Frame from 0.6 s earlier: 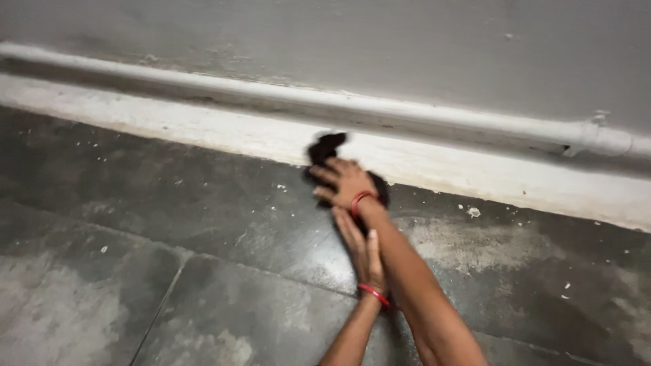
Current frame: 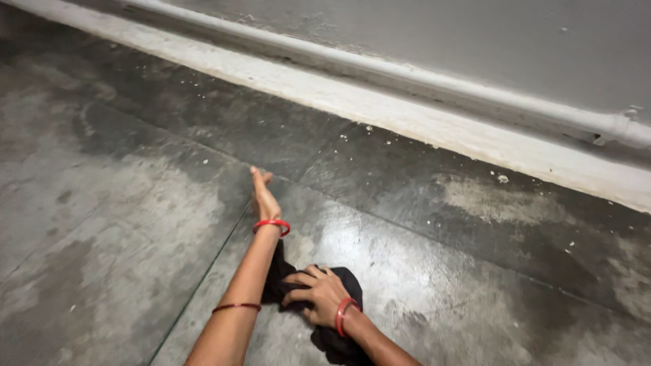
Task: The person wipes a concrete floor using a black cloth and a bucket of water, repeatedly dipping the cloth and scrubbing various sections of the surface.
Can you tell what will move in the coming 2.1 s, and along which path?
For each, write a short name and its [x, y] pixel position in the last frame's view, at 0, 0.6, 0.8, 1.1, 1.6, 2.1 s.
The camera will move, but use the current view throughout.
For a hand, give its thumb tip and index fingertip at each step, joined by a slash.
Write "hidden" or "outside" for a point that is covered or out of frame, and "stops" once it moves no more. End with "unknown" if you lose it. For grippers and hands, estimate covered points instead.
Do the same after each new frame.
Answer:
black cloth: [323, 305] [366, 282] [362, 278] [431, 211] outside [524, 237]
left hand: [253, 172]/[266, 174] [306, 175]/[329, 186] [326, 182]/[336, 190] [401, 196]/[397, 188] [462, 238]/[469, 211] [459, 222]/[452, 190]
right hand: [306, 309]/[288, 300] [403, 264]/[427, 238] [334, 257]/[352, 222] [433, 206]/[442, 183] outside [500, 207]/[514, 188]

